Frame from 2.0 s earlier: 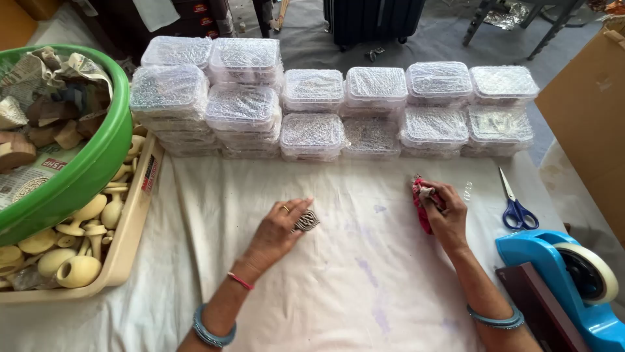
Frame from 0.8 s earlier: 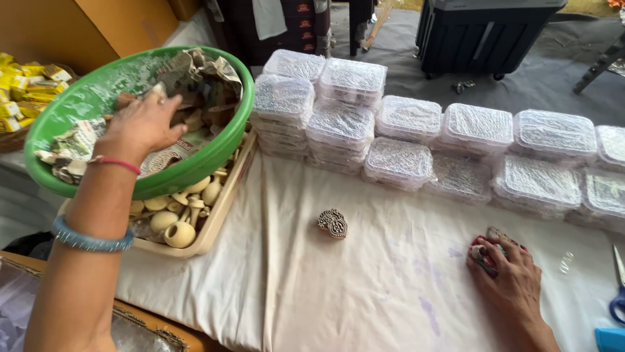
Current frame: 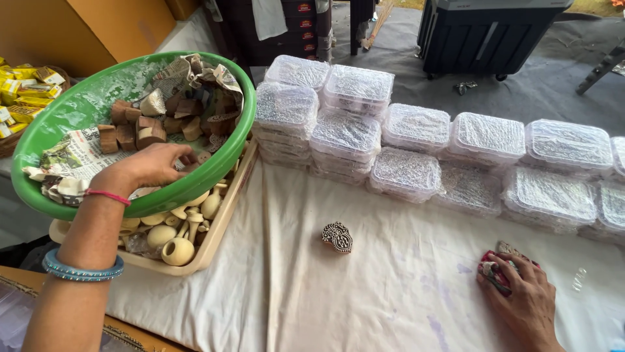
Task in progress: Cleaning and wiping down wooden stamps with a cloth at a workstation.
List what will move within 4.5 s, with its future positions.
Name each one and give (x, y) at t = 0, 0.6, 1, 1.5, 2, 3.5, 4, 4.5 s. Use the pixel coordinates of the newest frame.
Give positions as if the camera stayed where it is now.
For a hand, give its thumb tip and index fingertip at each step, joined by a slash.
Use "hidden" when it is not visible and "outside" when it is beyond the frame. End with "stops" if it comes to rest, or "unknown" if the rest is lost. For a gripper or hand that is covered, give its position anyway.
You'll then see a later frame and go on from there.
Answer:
paisley-shaped carved wooden stamp: (189, 159) (185, 154) (178, 131) (174, 146) hidden hidden (352, 198) (444, 268)
red and white cloth: (495, 267) (490, 267) (490, 265) (493, 264) (496, 267) (505, 260) (510, 260) (517, 279)
left hand: (194, 179)/(195, 161) (192, 176)/(189, 155) (174, 125)/(171, 111) (171, 136)/(170, 123) (151, 135)/(156, 122) unknown
right hand: (481, 281)/(493, 258) (475, 281)/(488, 258) (476, 278)/(488, 256) (479, 278)/(490, 255) (481, 280)/(493, 255) (496, 271)/(515, 247) (490, 275)/(500, 253) (521, 270)/(525, 259)

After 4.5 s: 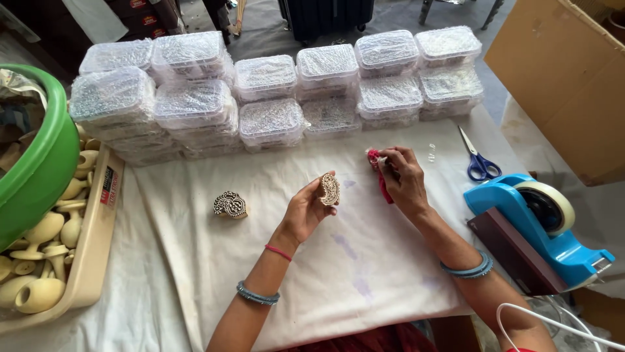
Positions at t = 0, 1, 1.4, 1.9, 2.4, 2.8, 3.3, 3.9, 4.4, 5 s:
paisley-shaped carved wooden stamp: (329, 190) (320, 202) (327, 200) (315, 195) (321, 198) (316, 198) (317, 198) (318, 194) (319, 187) (316, 189)
red and white cloth: (381, 171) (320, 186) (331, 182) (327, 180) (327, 180) (324, 185) (325, 182) (340, 187) (336, 196) (328, 203)
left hand: (317, 181)/(334, 174) (301, 174)/(328, 179) (309, 179)/(331, 183) (292, 179)/(317, 182) (300, 178)/(324, 184) (294, 179)/(320, 183) (295, 179)/(320, 183) (296, 177)/(325, 182) (306, 176)/(323, 174) (305, 176)/(325, 178)
right hand: (380, 163)/(380, 153) (319, 192)/(326, 181) (331, 184)/(336, 174) (327, 194)/(326, 182) (332, 195)/(329, 181) (326, 197)/(325, 186) (327, 194)/(327, 183) (337, 181)/(338, 172) (330, 190)/(335, 178) (326, 197)/(322, 187)

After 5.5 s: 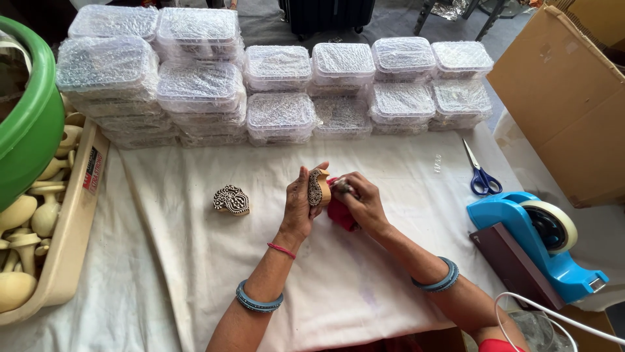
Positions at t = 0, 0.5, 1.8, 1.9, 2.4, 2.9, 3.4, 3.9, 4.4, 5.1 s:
paisley-shaped carved wooden stamp: (318, 187) (321, 189) (331, 198) (332, 198) (328, 195) (339, 183) (328, 183) (329, 182) stops
red and white cloth: (341, 203) (340, 204) (348, 195) (349, 195) (345, 198) (363, 182) (342, 175) (350, 176) (340, 183) (353, 173)
left hand: (304, 169)/(329, 166) (309, 168)/(331, 167) (329, 178)/(337, 188) (327, 177)/(339, 181) (315, 172)/(327, 169) (336, 182)/(343, 176) (319, 174)/(333, 172) (318, 172)/(330, 175) (321, 178)/(336, 172) (322, 179)/(335, 175)
right hand: (342, 191)/(336, 187) (336, 196)/(333, 186) (343, 178)/(344, 178) (346, 175)/(346, 175) (337, 187)/(338, 181) (363, 165)/(365, 169) (334, 194)/(332, 177) (344, 182)/(348, 170) (325, 214)/(321, 196) (349, 183)/(350, 172)

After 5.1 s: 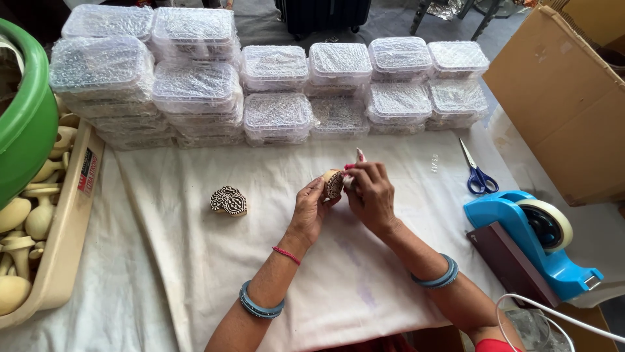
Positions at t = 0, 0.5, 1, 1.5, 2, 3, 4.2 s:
red and white cloth: (352, 173) (342, 180) (332, 192) (334, 190) (362, 176) (368, 175) (346, 191)
left hand: (321, 179)/(334, 175) (327, 179)/(341, 176) (314, 175)/(332, 169) (315, 176)/(332, 172) (316, 177)/(329, 174) (334, 186)/(332, 179) (339, 188)/(336, 183)
right hand: (348, 183)/(349, 173) (338, 197)/(338, 185) (332, 206)/(329, 192) (337, 202)/(333, 189) (363, 170)/(366, 161) (367, 167)/(367, 161) (340, 184)/(342, 172)

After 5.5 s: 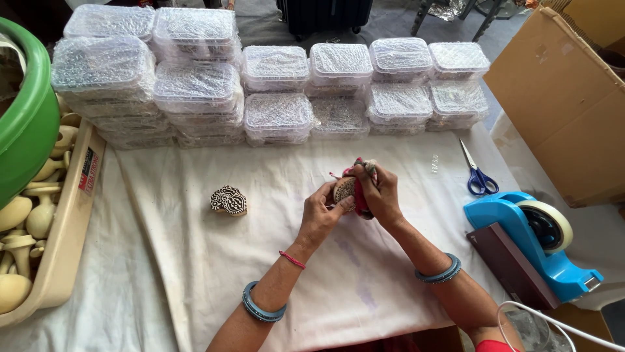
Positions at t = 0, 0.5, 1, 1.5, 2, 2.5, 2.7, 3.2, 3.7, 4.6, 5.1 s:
paisley-shaped carved wooden stamp: (343, 191) (333, 181) (332, 180) (337, 191) (327, 183) (332, 184) (332, 184) (330, 185) (326, 187) (332, 179) (333, 171)
red and white cloth: (362, 187) (351, 195) (352, 192) (352, 184) (362, 182) (350, 189) (351, 185) (354, 182) (341, 193) (350, 188) (352, 189)
left hand: (351, 196)/(349, 186) (332, 182)/(337, 171) (336, 182)/(332, 173) (336, 186)/(342, 180) (324, 180)/(328, 175) (332, 183)/(335, 177) (331, 182)/(334, 177) (328, 183)/(327, 171) (325, 182)/(329, 173) (329, 183)/(325, 175) (331, 183)/(327, 173)
right hand: (357, 168)/(352, 172) (341, 184)/(340, 181) (343, 188)/(348, 182) (342, 181)/(342, 174) (356, 169)/(357, 167) (339, 189)/(343, 179) (341, 182)/(345, 172) (345, 179)/(348, 167) (326, 208)/(338, 181) (332, 192)/(345, 170) (340, 183)/(350, 182)

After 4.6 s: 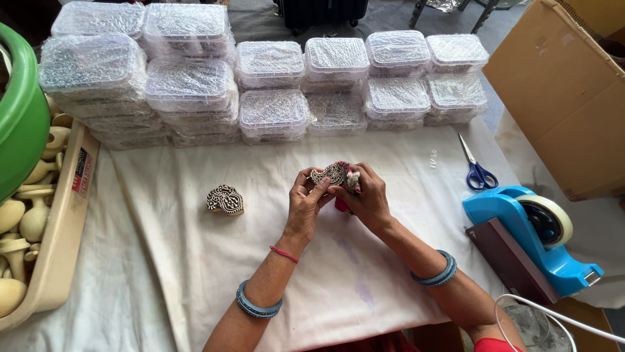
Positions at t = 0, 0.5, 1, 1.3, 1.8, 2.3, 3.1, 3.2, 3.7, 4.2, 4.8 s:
paisley-shaped carved wooden stamp: (329, 175) (330, 167) (327, 168) (322, 168) (327, 174) (319, 167) (321, 176) (321, 177) (330, 171) (330, 175) (329, 184)
red and white cloth: (348, 184) (350, 186) (356, 174) (343, 166) (352, 162) (349, 165) (353, 158) (353, 158) (356, 173) (357, 158) (353, 158)
left hand: (326, 179)/(322, 172) (328, 179)/(324, 170) (330, 180)/(318, 171) (328, 179)/(315, 171) (334, 183)/(322, 174) (323, 177)/(313, 169) (333, 183)/(323, 173) (332, 183)/(323, 173) (333, 183)/(321, 175) (338, 188)/(324, 180) (341, 190)/(326, 183)
right hand: (330, 188)/(342, 167) (338, 179)/(348, 178) (351, 169)/(354, 157) (347, 189)/(328, 171) (346, 182)/(334, 162) (347, 186)/(335, 170) (344, 187)/(328, 169) (344, 186)/(329, 167) (357, 171)/(352, 149) (350, 181)/(338, 162) (345, 190)/(328, 173)

